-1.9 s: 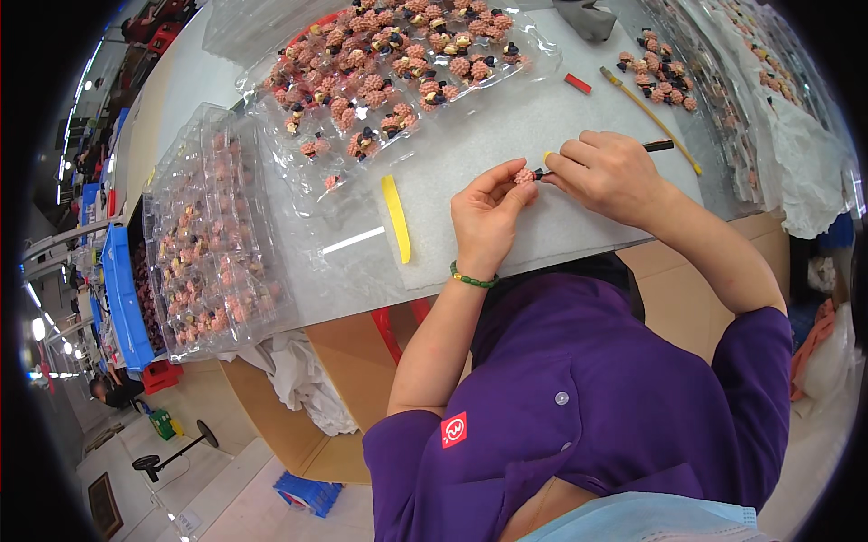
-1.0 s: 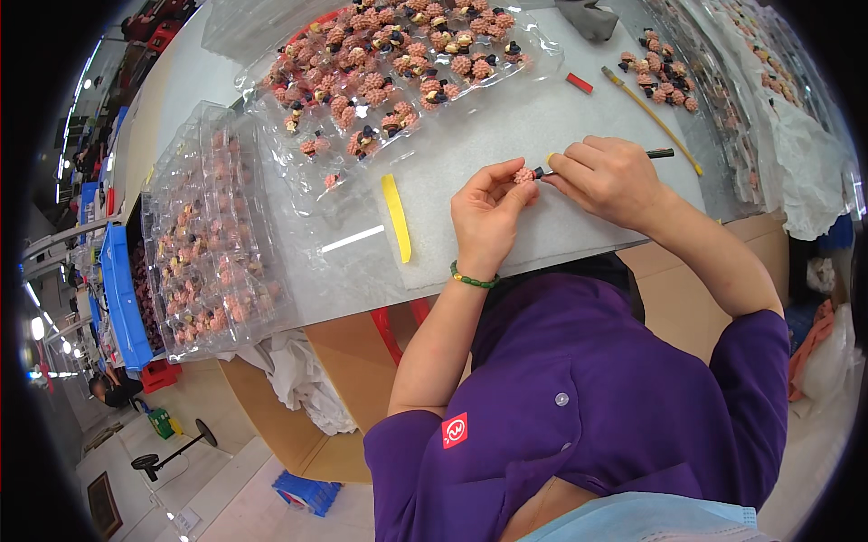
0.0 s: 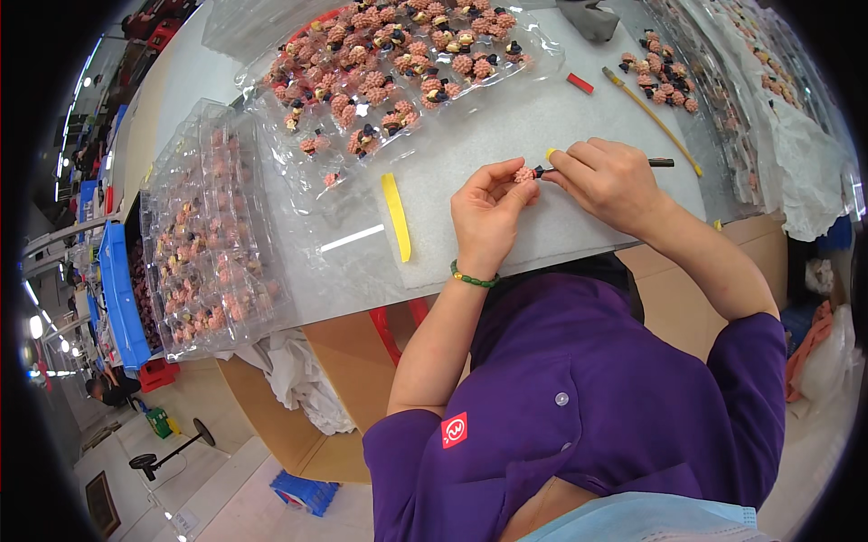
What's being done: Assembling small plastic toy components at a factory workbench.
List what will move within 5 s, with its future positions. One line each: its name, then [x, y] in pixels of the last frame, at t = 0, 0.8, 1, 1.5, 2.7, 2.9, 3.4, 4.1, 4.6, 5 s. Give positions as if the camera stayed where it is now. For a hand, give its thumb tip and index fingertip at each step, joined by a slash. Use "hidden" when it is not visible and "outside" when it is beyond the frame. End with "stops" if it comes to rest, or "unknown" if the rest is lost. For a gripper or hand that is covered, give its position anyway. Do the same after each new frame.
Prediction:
black craft knife: [608, 167] [607, 170] [607, 170] [606, 171] [607, 173] [607, 172] [607, 173] [596, 137] [605, 133] [605, 133]
left hand: [531, 182]/[523, 162] [530, 180]/[522, 161] [530, 180]/[522, 161] [532, 182]/[522, 163] [534, 187]/[524, 167] [534, 187]/[524, 167] [534, 187]/[524, 166] [532, 185]/[523, 155] [533, 183]/[511, 139] [531, 182]/[514, 151]
right hand: [561, 179]/[562, 161] [558, 179]/[561, 165] [556, 178]/[563, 167] [554, 178]/[564, 165] [554, 178]/[564, 167] [554, 179]/[565, 167] [554, 178]/[563, 165] [578, 140]/[580, 116] [587, 221]/[584, 210] [552, 283]/[545, 269]

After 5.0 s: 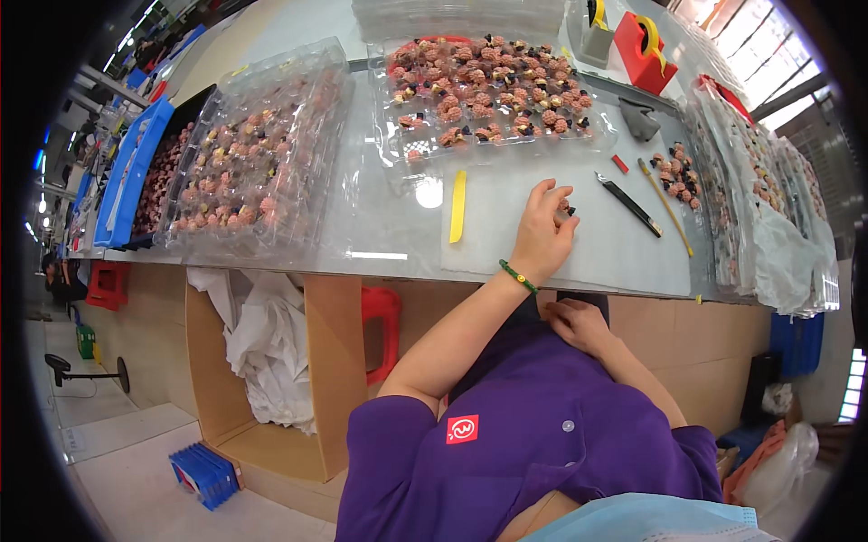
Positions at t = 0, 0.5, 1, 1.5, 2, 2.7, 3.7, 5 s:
small pink-haired toy figurine: [566, 209] [570, 202] [562, 216] [547, 233] [552, 224] [561, 205] [571, 213] [574, 217]
small red sanding strip: [620, 164] [620, 164] [620, 164] [620, 164] [620, 164] [620, 164] [620, 164] [584, 214]
left hand: [572, 220]/[568, 192] [570, 216]/[568, 187] [561, 236]/[564, 201] [546, 257]/[549, 213] [547, 246]/[551, 207] [547, 206]/[552, 183] [570, 215]/[568, 201] [573, 225]/[571, 211]
right hand: [552, 322]/[549, 309] [556, 319]/[553, 317] [547, 306]/[542, 290] [516, 319]/[513, 306] [537, 287]/[536, 270] [594, 327]/[592, 311] [645, 193]/[648, 179] [589, 217]/[592, 210]

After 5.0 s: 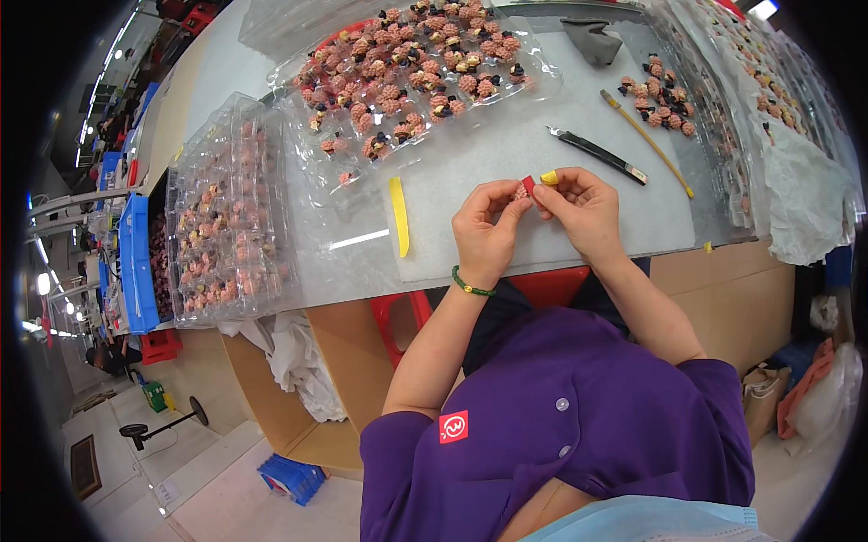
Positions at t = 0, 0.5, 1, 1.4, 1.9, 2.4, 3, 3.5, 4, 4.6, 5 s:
small red sanding strip: [530, 188] [531, 192] [527, 200] [547, 188] [536, 192] [540, 219] [540, 222] [571, 125] [534, 187] [548, 168] [574, 120]
right hand: [539, 189]/[542, 178] [537, 193]/[545, 182] [533, 203]/[542, 197] [556, 187]/[566, 181] [542, 193]/[554, 186] [546, 218]/[559, 211] [547, 230]/[558, 223] [581, 126]/[592, 124] [541, 191]/[556, 187] [558, 173]/[575, 171] [583, 132]/[593, 119]

